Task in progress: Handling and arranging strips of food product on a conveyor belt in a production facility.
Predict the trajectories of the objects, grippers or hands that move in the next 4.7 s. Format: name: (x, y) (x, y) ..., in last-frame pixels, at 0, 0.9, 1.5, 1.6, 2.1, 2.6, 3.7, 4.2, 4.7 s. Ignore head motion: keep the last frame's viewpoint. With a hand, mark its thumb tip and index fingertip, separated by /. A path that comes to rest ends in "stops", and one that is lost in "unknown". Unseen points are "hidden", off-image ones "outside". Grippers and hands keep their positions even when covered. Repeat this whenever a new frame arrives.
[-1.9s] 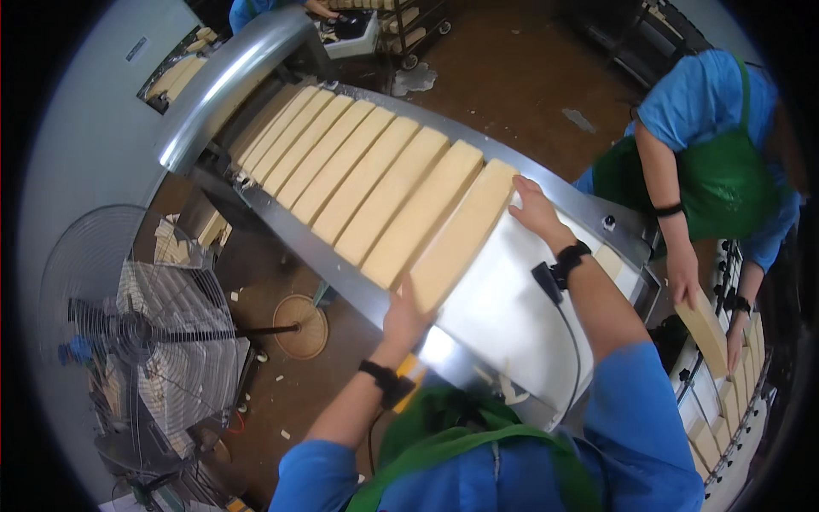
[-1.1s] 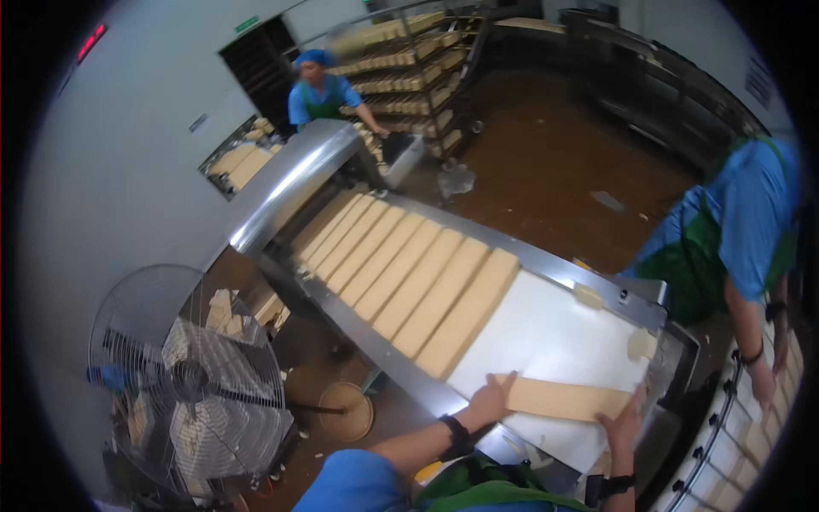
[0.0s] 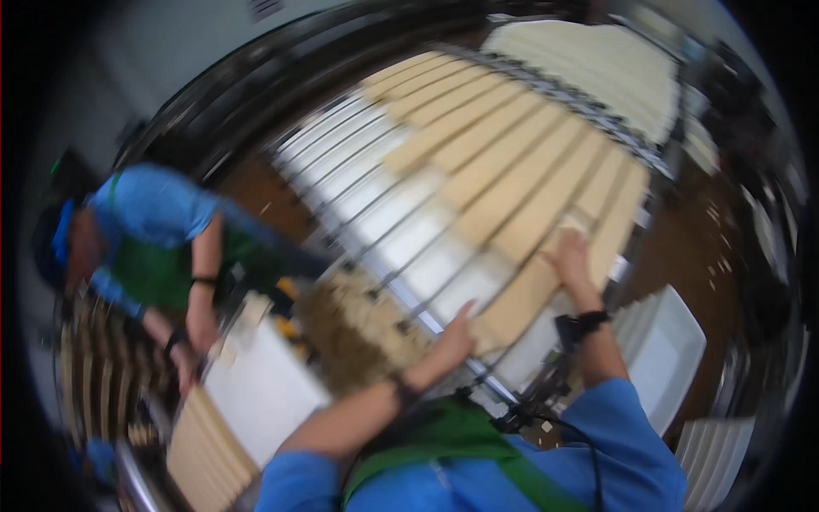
long beige food strip: (525, 297) hidden hidden hidden hidden hidden (562, 246) (562, 246) hidden
long beige food strip: (215, 444) (215, 444) (215, 444) (215, 444) (224, 429) (237, 407) (448, 384) (543, 344) (572, 245)
left hand: (472, 341)/(476, 301) (219, 404)/(225, 405) (289, 484)/(290, 485) (292, 481)/(289, 482) (262, 465)/(246, 470) (274, 455)/(253, 449) (378, 421)/(367, 386) (480, 406)/(472, 363) (473, 337)/(467, 299)
right hand: (546, 255)/(567, 229) (373, 373)/(354, 364) (295, 432)/(286, 426) (285, 433)/(274, 428) (214, 396)/(199, 385) (236, 363)/(226, 351) (518, 364)/(527, 311) (519, 361)/(538, 323) (520, 316)/(525, 279)

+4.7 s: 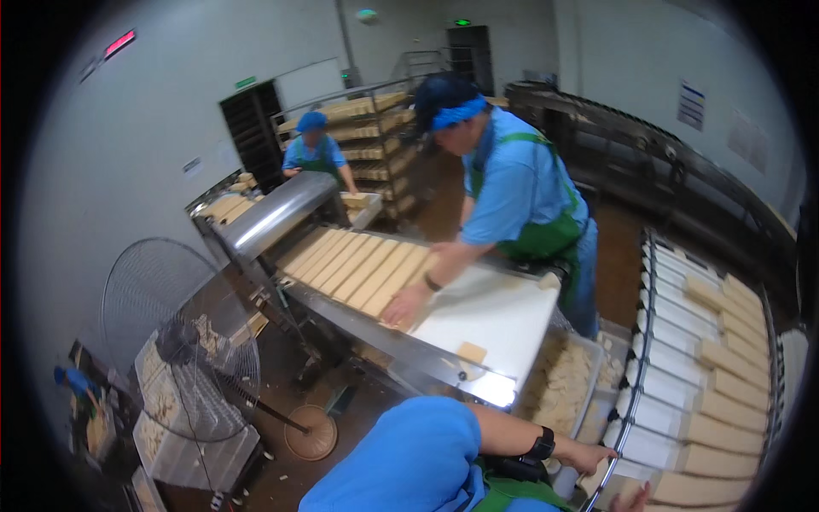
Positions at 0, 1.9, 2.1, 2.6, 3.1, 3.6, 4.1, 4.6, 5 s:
left hand: (585, 467)/(613, 447) (380, 344)/(384, 344) (366, 354)/(363, 358) (350, 407)/(349, 411) (329, 479)/(327, 475) outside/(331, 506) (349, 511)/(344, 505) (340, 500)/(339, 496) (342, 502)/(340, 499)

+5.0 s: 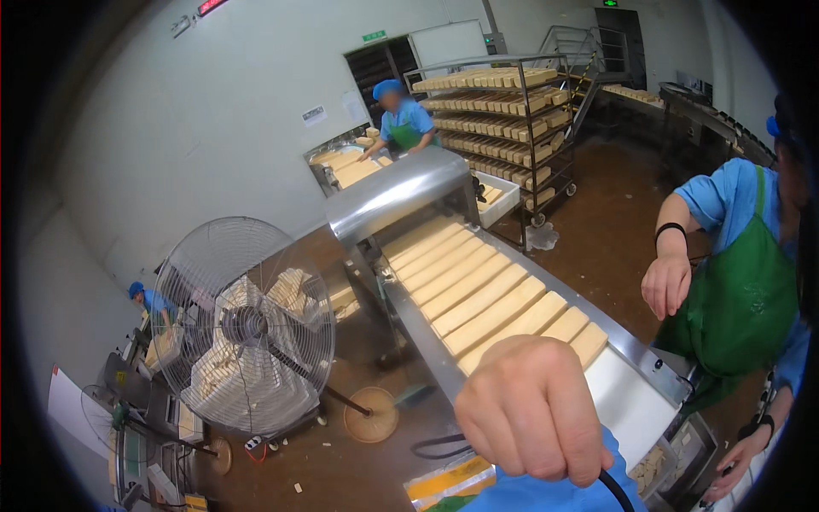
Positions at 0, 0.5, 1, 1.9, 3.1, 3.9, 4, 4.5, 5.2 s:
left hand: outside outside outside outside outside (484, 495)/(492, 486) outside/(400, 511) outside outside
right hand: (622, 461)/(586, 476) (655, 499)/outside (535, 427)/(480, 477) (350, 389)/(349, 395) (388, 465)/(390, 470) (384, 451)/(385, 456) (372, 503)/(375, 506) outside outside

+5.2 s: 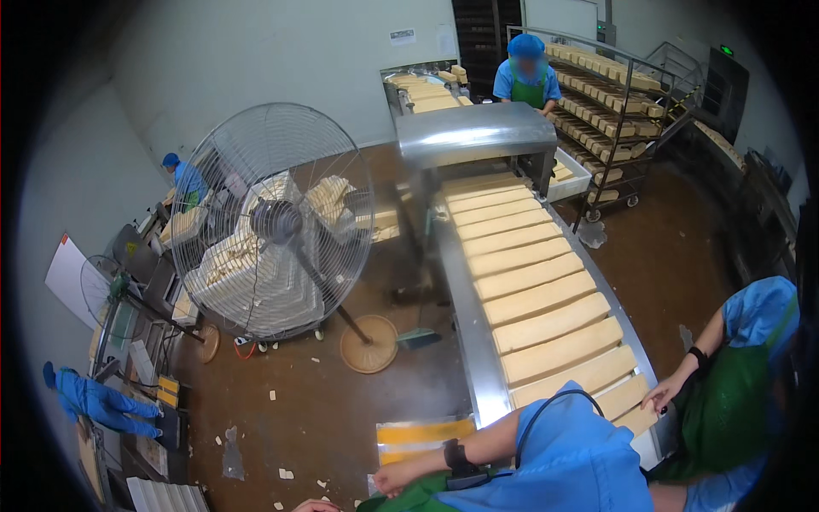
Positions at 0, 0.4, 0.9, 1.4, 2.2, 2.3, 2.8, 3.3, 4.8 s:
long beige food strip: (614, 402) (614, 402) (614, 402) (614, 402) (614, 402) (614, 402) (614, 402) (614, 402) (609, 422)
left hand: outside outside outside outside outside outside outside (358, 490)/(363, 491) (522, 454)/(529, 415)
right hand: (380, 492)/(382, 494) (377, 497)/(379, 499) (377, 503)/(378, 502) (374, 499)/(376, 498) (380, 498)/(382, 498) (380, 498)/(383, 499) (380, 498)/(380, 498) (371, 466)/(371, 467) (618, 384)/(632, 376)

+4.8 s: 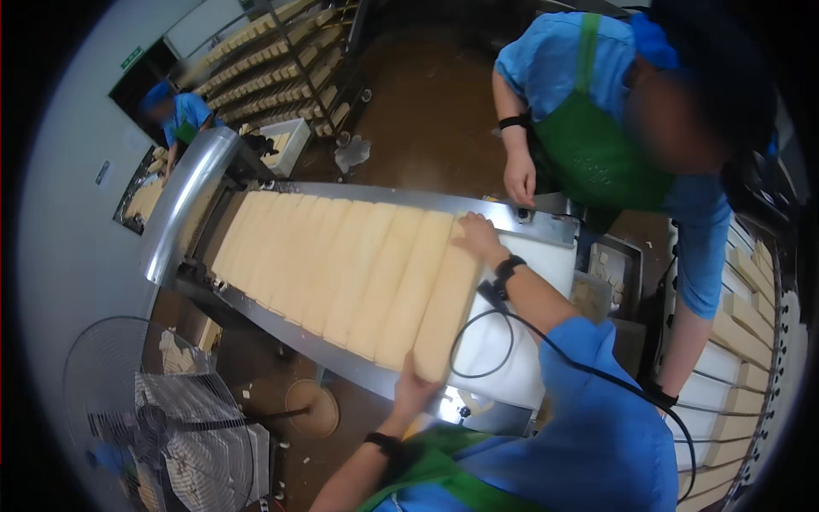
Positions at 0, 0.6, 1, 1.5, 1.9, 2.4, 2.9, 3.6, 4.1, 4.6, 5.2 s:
long beige food strip: (447, 303) (472, 314) (509, 329) (602, 365) (683, 343) (738, 372) stops
long beige food strip: (386, 282) (386, 282) (386, 282) (386, 282) (386, 282) (386, 282) (386, 282) (473, 309) (565, 351) (695, 392) (729, 399)
left hand: (441, 383)/(409, 352) (445, 385)/(431, 348) (447, 375)/(433, 335) (515, 383)/(520, 341) (646, 322)/(664, 302) (679, 379)/(685, 350) (423, 383)/(397, 363) (436, 378)/(420, 344) (498, 370)/(499, 328) (662, 375)/(683, 359) (718, 458)/(730, 452)
right hand: (452, 242)/(459, 223) (478, 253)/(494, 235) (535, 306)/(550, 262) (618, 361)/(639, 330) (699, 352)/(714, 339) (691, 372)/(691, 359) (531, 333)/(534, 295) (507, 266)/(515, 242) (589, 368)/(616, 333) (702, 389)/(716, 387) (671, 413)/(670, 392)

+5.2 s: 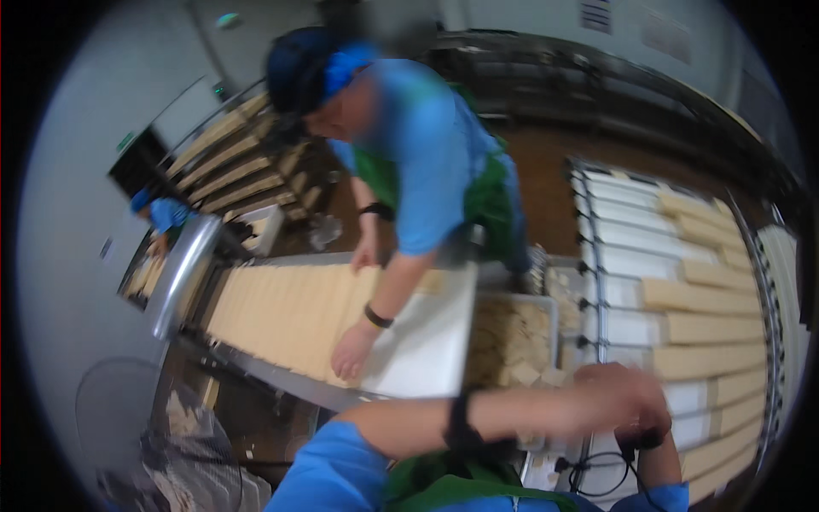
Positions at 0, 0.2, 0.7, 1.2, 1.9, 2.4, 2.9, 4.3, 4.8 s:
long beige food strip: (330, 320) (330, 320) (330, 320) (332, 325) (408, 347) (612, 398) (687, 391) stops
long beige food strip: (311, 316) (311, 316) (311, 316) (311, 316) (311, 316) (311, 316) (311, 316) (389, 355) (553, 417)
right hand: (581, 389)/(575, 368) (510, 409)/(500, 391) (378, 385)/(363, 361) (362, 288)/(359, 272) (443, 360)/(458, 327) (633, 403)/(660, 378) (590, 374)/(601, 355) (442, 368)/(464, 325) (587, 434)/(623, 397)

